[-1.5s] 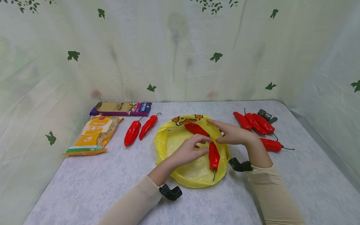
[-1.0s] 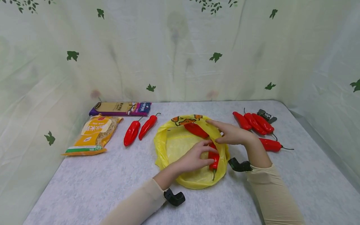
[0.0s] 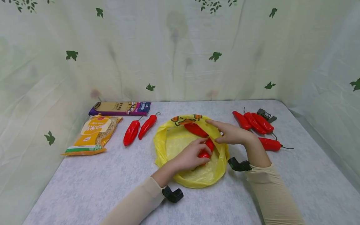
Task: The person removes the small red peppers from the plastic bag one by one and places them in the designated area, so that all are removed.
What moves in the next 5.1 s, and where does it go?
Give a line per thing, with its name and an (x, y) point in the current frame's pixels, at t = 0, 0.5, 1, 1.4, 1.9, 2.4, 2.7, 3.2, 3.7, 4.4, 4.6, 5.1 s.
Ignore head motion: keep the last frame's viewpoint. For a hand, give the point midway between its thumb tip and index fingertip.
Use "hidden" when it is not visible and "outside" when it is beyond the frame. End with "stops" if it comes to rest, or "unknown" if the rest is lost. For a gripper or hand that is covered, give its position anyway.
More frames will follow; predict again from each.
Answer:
small red pepper: (207, 149) (203, 147) (199, 146) (198, 146) (191, 138) (174, 120) (159, 111) (151, 107) (151, 114) (159, 118) (160, 119) (157, 123)
left hand: (205, 158) (197, 151) (192, 148) (190, 147) (183, 140) (167, 123) (153, 114) (144, 112) (144, 118) (152, 122) (152, 123) (148, 124)

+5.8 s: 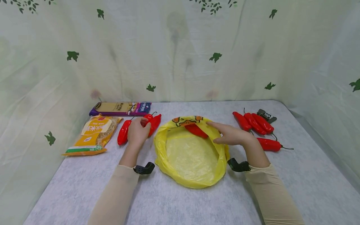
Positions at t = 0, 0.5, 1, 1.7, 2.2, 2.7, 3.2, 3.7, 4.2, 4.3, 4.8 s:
left hand: (143, 121) (143, 113) (163, 112) (184, 116) (192, 122) (193, 127) (192, 130) (190, 132) (190, 133) (191, 133) (189, 136)

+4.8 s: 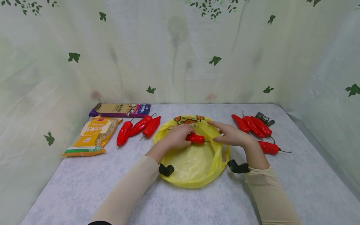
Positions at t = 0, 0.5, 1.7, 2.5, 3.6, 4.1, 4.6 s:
small red pepper: (194, 138) (192, 138) (184, 129) (159, 132) (134, 141) (138, 146) (138, 146)
left hand: (188, 138) (186, 138) (180, 129) (156, 133) (131, 143) (134, 148) (135, 147)

